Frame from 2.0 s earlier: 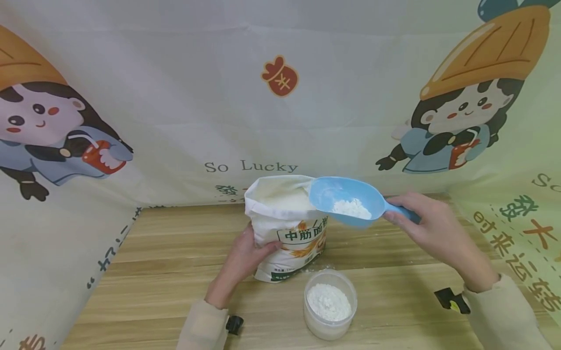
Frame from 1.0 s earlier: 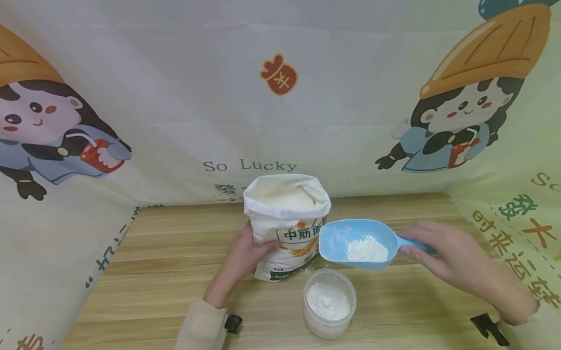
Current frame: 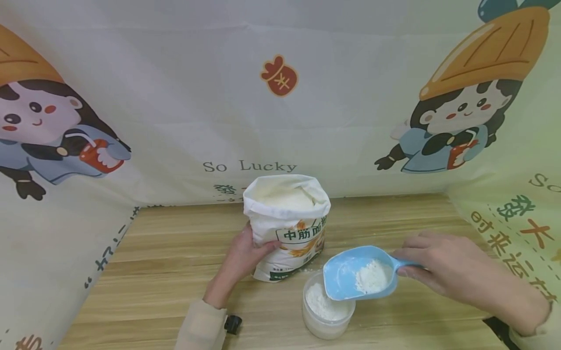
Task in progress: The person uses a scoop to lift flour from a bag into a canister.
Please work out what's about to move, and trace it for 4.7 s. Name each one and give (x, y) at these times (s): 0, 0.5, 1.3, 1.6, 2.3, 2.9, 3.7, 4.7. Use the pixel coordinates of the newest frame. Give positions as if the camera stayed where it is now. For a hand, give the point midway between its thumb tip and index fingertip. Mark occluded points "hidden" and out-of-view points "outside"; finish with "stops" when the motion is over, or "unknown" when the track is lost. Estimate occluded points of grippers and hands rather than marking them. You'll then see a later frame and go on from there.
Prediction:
light blue plastic scoop: (369, 271) (368, 277) (364, 273) (362, 271) (356, 268) (359, 272) (364, 223) (346, 185)
right hand: (379, 261) (375, 265) (371, 262) (374, 259) (368, 256) (365, 260) (381, 223) (360, 189)

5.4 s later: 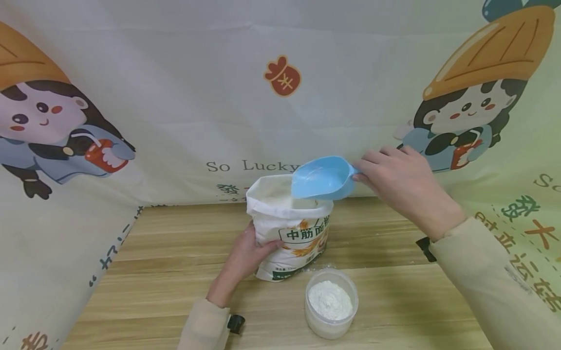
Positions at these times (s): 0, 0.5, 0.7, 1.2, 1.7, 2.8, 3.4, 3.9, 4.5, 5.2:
light blue plastic scoop: (332, 178) (324, 187) (321, 191) (311, 199) (304, 201) (302, 200) (305, 192) (309, 190) (311, 198) (300, 202)
right hand: (343, 174) (331, 182) (330, 185) (320, 190) (311, 194) (304, 198) (313, 192) (320, 184) (319, 191) (300, 202)

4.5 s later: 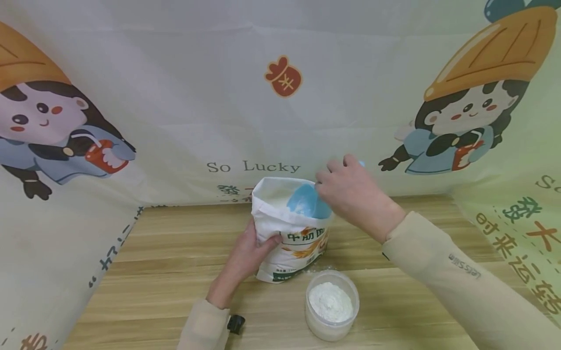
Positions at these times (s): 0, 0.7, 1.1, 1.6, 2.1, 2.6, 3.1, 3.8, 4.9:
light blue plastic scoop: (312, 199) (301, 203) (301, 202) (304, 197) (309, 193) (311, 191) (317, 185) (331, 187) (363, 226)
right hand: (319, 192) (301, 203) (303, 203) (311, 196) (319, 192) (322, 193) (331, 188) (346, 191) (375, 224)

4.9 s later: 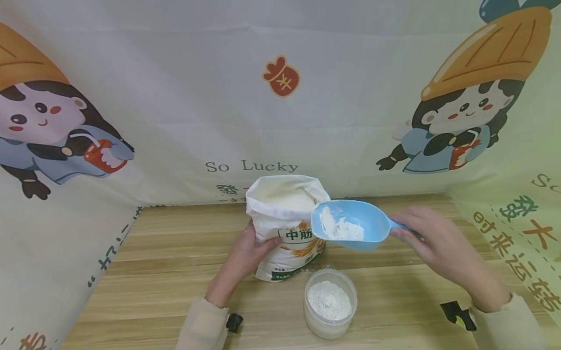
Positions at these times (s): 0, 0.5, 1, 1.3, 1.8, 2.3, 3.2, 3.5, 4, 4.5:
light blue plastic scoop: (361, 225) (369, 250) (369, 264) (369, 269) (369, 272) (367, 275) (361, 276) (357, 273) (352, 269) (354, 268)
right hand: (373, 223) (379, 242) (378, 252) (379, 255) (377, 256) (370, 259) (367, 253) (362, 252) stops

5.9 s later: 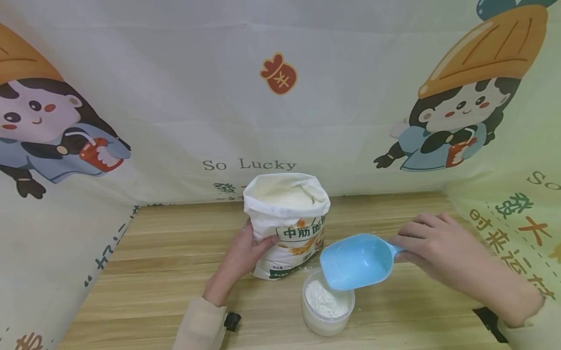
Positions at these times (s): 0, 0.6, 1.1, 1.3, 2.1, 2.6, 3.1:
light blue plastic scoop: (366, 260) (383, 246) (382, 243) (379, 247) (379, 241) (382, 244) (383, 246)
right hand: (375, 247) (393, 242) (391, 245) (386, 247) (382, 242) (381, 261) (379, 263)

